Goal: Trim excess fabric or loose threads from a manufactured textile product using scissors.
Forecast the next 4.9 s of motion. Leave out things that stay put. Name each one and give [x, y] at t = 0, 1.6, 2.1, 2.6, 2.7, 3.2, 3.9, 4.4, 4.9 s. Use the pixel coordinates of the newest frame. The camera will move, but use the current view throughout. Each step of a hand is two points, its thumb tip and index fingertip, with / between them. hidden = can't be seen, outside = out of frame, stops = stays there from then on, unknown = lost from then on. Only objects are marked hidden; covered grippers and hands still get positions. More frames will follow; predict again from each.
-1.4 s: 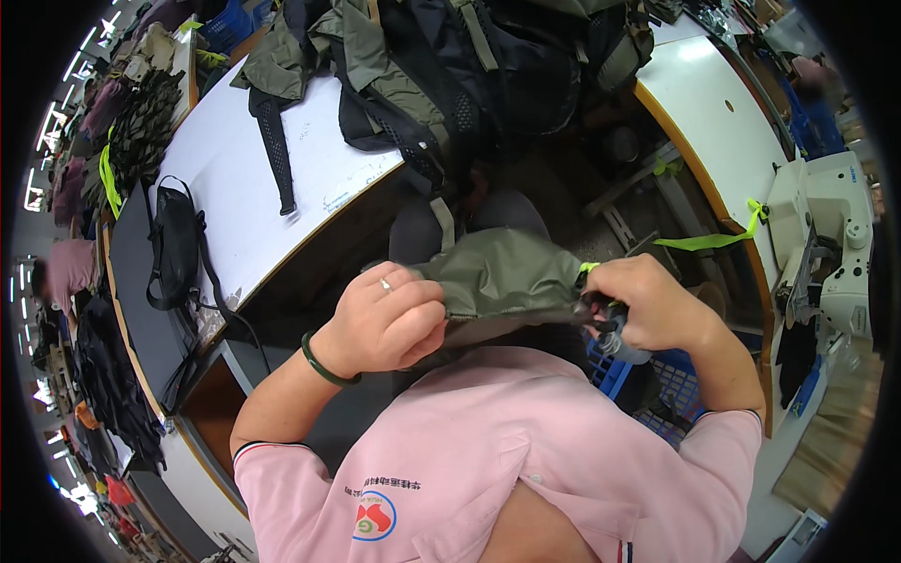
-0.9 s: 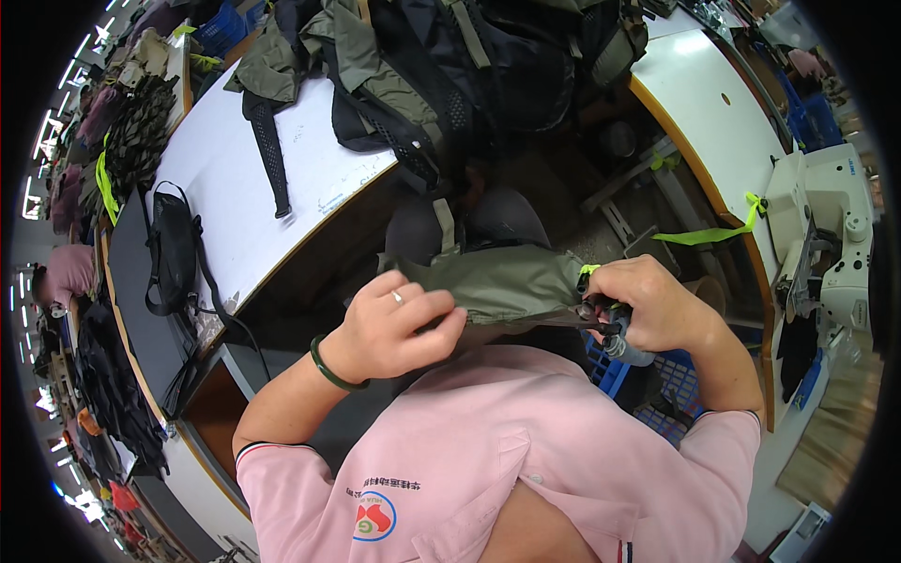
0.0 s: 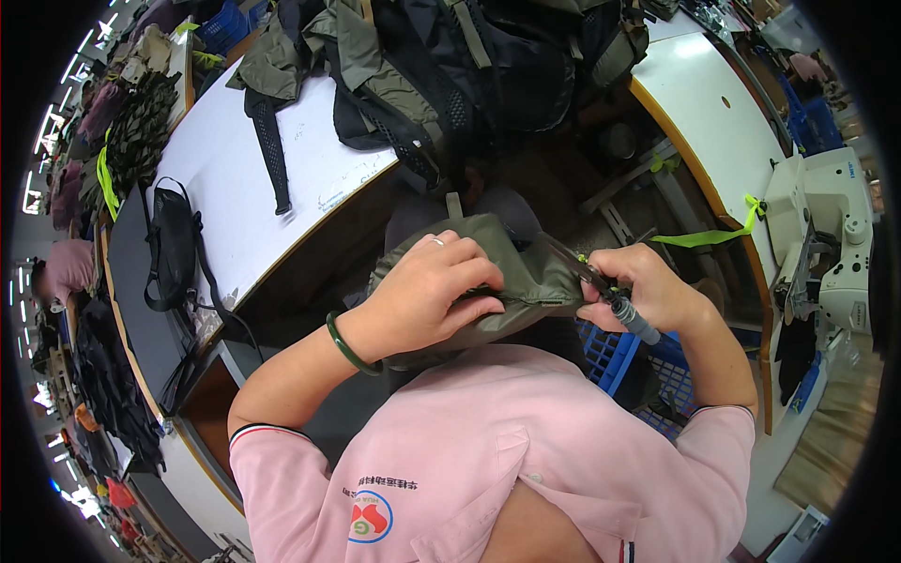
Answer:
scissors with neon ribbon: [597, 280] [591, 272] [591, 273] [597, 268] [613, 249] [556, 279] [510, 336] [542, 253] [582, 285]
olive and black backpack: [504, 284] hidden hidden [520, 281] [520, 285] [503, 319] [491, 308] [491, 314] [509, 293]
right hand: [587, 318]/[600, 298] [626, 248]/[645, 239] [625, 250]/[641, 242] [628, 251]/[645, 237] [622, 260]/[635, 233] [543, 311]/[539, 277] [518, 362]/[514, 335] [523, 320]/[533, 295] [612, 271]/[627, 257]

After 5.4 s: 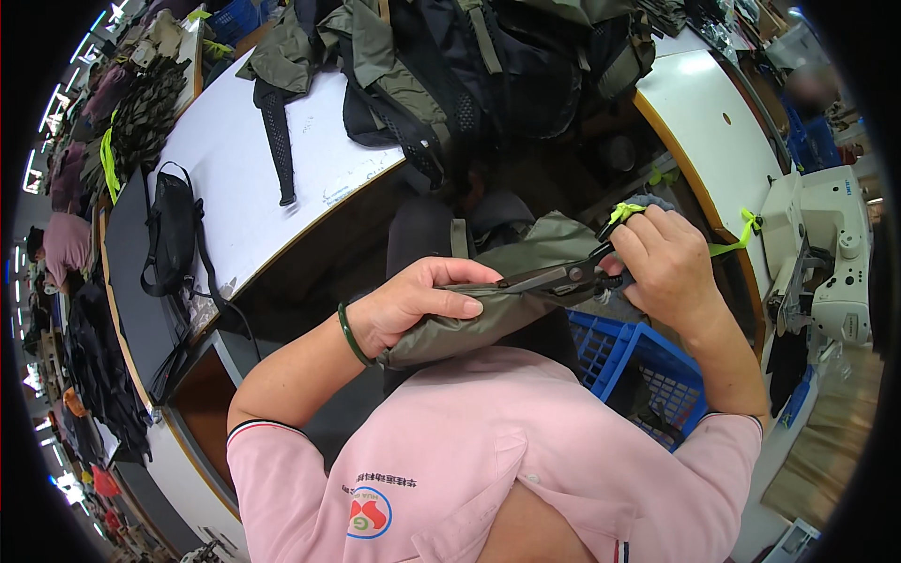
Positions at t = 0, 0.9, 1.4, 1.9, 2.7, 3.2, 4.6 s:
scissors with neon ribbon: [579, 273] [637, 221] [578, 262] [588, 247] [589, 248] [552, 268] [575, 227]
left hand: [479, 310]/[499, 282] [475, 296]/[497, 267] [480, 295]/[500, 264] [481, 295]/[501, 267] [485, 294]/[500, 267] [516, 290]/[517, 274] [499, 319]/[520, 295]
right hand: [618, 250]/[630, 249] [608, 260]/[630, 250] [615, 249]/[627, 242] [619, 236]/[635, 238] [618, 246]/[634, 245] [541, 283]/[558, 256] [548, 276]/[554, 261]

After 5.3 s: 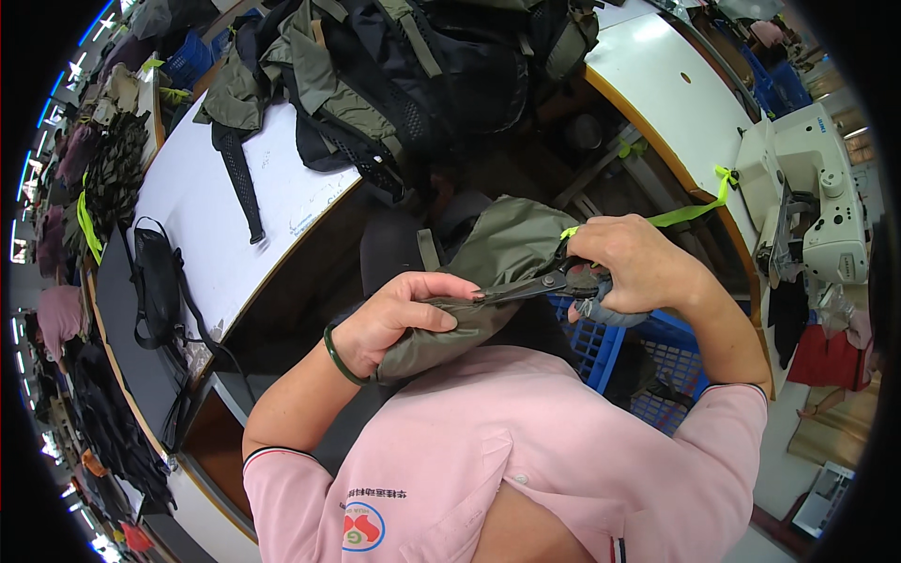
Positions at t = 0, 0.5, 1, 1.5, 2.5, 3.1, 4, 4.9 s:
scissors with neon ribbon: [552, 280] [553, 280] [548, 271] [537, 221] [560, 252] [577, 246] [553, 256] [566, 291]
olive and black backpack: [493, 274] [489, 274] [492, 271] [483, 290] [492, 284] [495, 278] [495, 285] [483, 267]
left hand: [450, 328]/[477, 293] [449, 329]/[478, 295] [458, 329]/[484, 296] [468, 313]/[462, 283] [478, 305]/[473, 277] [485, 310]/[474, 281] [488, 311]/[478, 277] [440, 318]/[427, 339]
right hand: [577, 313]/[594, 269] [596, 279]/[598, 264] [572, 290]/[585, 259] [519, 288]/[527, 266] [609, 214]/[607, 215] [557, 269]/[572, 239] [605, 234]/[606, 231] [545, 315]/[555, 286]

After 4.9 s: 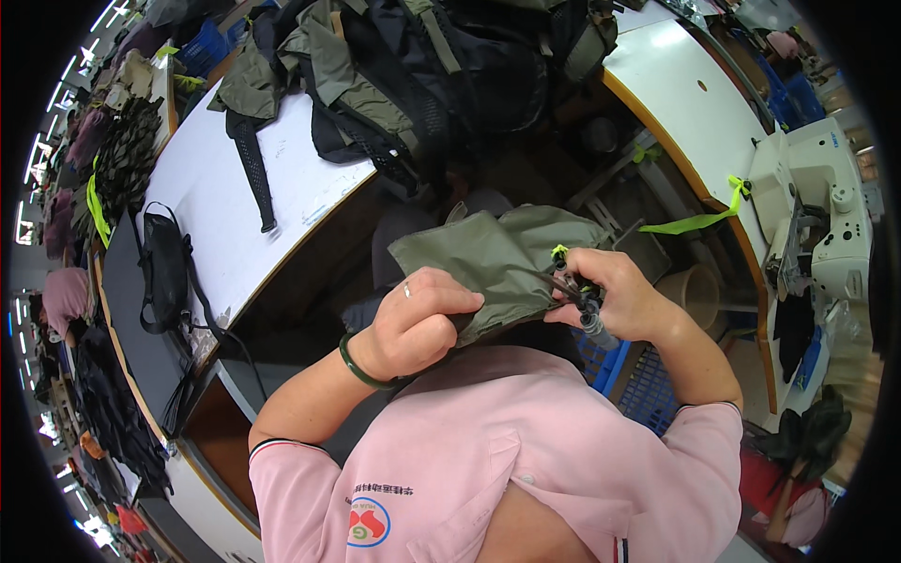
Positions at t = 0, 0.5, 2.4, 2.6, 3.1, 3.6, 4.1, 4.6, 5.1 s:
scissors with neon ribbon: [577, 294] [601, 285] [791, 424] [772, 268] outside outside [493, 23] [525, 223] [586, 239]
olive and black backpack: [496, 267] [522, 264] [695, 423] hidden hidden hidden hidden hidden hidden
olive and black backpack: [251, 87] [251, 87] [251, 87] [247, 73] [257, 65] [249, 99] [265, 88] [461, 300] [471, 318]
left hand: [451, 317]/[437, 337] [487, 326]/[501, 328] [304, 91]/[283, 91] [289, 75]/[261, 87] [287, 60]/[269, 55] [245, 108]/[247, 112] [256, 183]/[250, 131] [482, 313]/[503, 335] [384, 246]/[396, 224]
right hand: [555, 318]/[566, 289] [568, 313]/[590, 280] [798, 412]/[798, 413] [782, 237]/[763, 239] outside outside [473, 49]/[456, 51] [502, 279]/[512, 251] [540, 298]/[550, 269]

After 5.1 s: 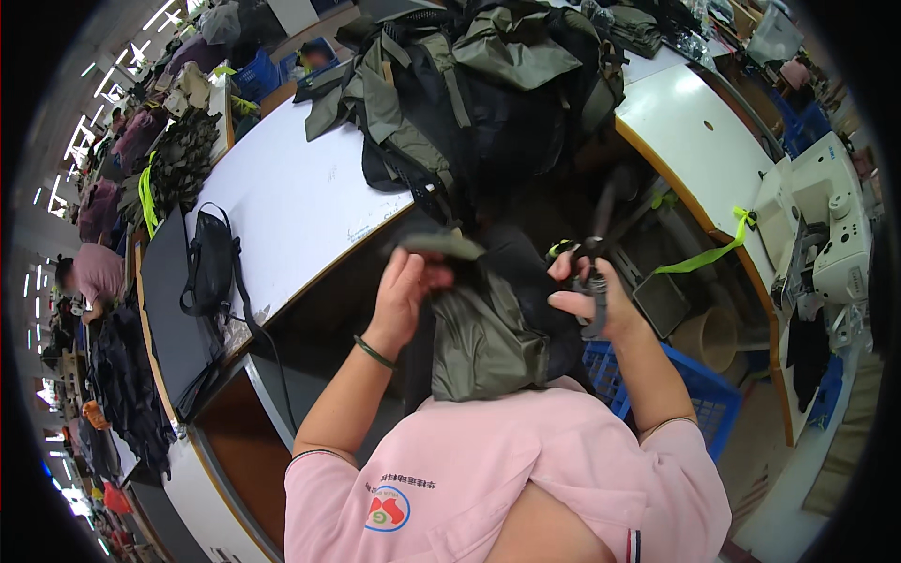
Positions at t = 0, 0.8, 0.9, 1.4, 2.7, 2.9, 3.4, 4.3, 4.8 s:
scissors with neon ribbon: [591, 256] [657, 236] [621, 253] [537, 174] [582, 158] [592, 147] [554, 183] [573, 198] [571, 257]
olive and black backpack: [490, 321] [519, 287] [502, 271] [478, 261] [493, 257] [463, 249] [469, 267] [497, 287] [489, 265]
left hand: [421, 255]/[432, 242] [476, 269]/[467, 266] [442, 231]/[437, 226] [435, 219]/[442, 219] [464, 231]/[458, 226] [429, 176]/[420, 163] [449, 220]/[442, 207] [471, 274]/[458, 254] [456, 281]/[450, 284]
right hand: [551, 308]/[560, 282] [609, 288]/[621, 261] [595, 286]/[605, 262] [506, 205]/[521, 188] [538, 199]/[551, 195] [549, 177]/[563, 175] [515, 227]/[531, 198] [541, 251]/[552, 226] [572, 286]/[590, 234]

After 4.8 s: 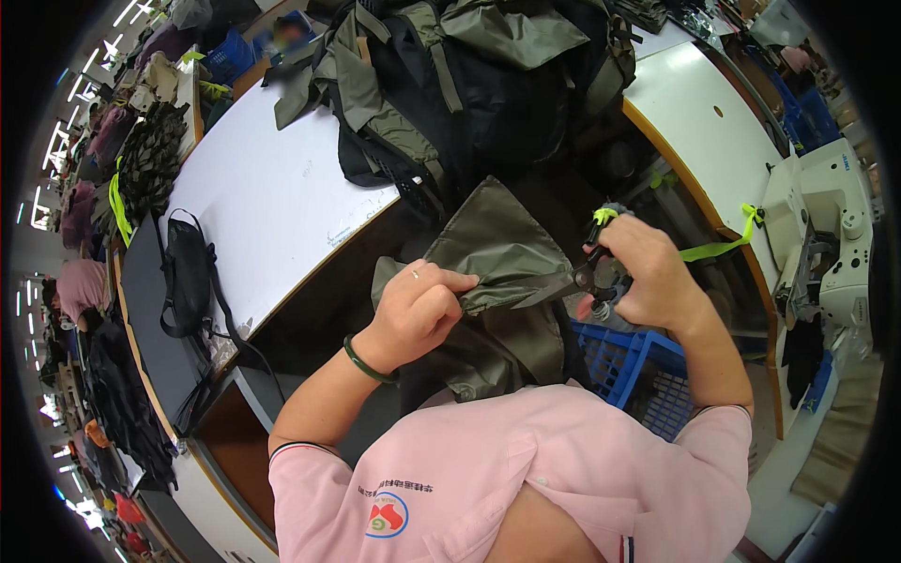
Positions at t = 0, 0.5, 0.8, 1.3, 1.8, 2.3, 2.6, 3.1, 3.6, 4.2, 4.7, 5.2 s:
scissors with neon ribbon: [580, 279] [616, 262] [552, 295] [620, 295] [628, 312] [623, 311] [623, 311] [631, 309] [586, 299] [593, 275] [585, 288] [584, 295]
olive and black backpack: [490, 298] [500, 296] [502, 315] [505, 310] [503, 308] [504, 310] [505, 310] [505, 309] [519, 328] [514, 339] stops
left hand: [450, 302]/[445, 313] [461, 319]/[446, 328] [474, 334]/[458, 335] [467, 344]/[451, 343] [464, 346]/[452, 347] [466, 344]/[453, 347] [467, 344]/[454, 345] [467, 346]/[453, 345] [503, 328]/[489, 311] [510, 329]/[512, 305] [516, 330]/[518, 304] [515, 334]/[519, 309]
right hand: [580, 310]/[603, 255] [612, 288]/[628, 255] [552, 330]/[559, 298] [605, 335]/[616, 300] [671, 312]/[668, 292] [668, 310]/[663, 293] [667, 309]/[659, 293] [658, 317]/[662, 297] [568, 327]/[577, 297] [608, 312]/[624, 258] [628, 282]/[625, 261] [613, 309]/[628, 279]

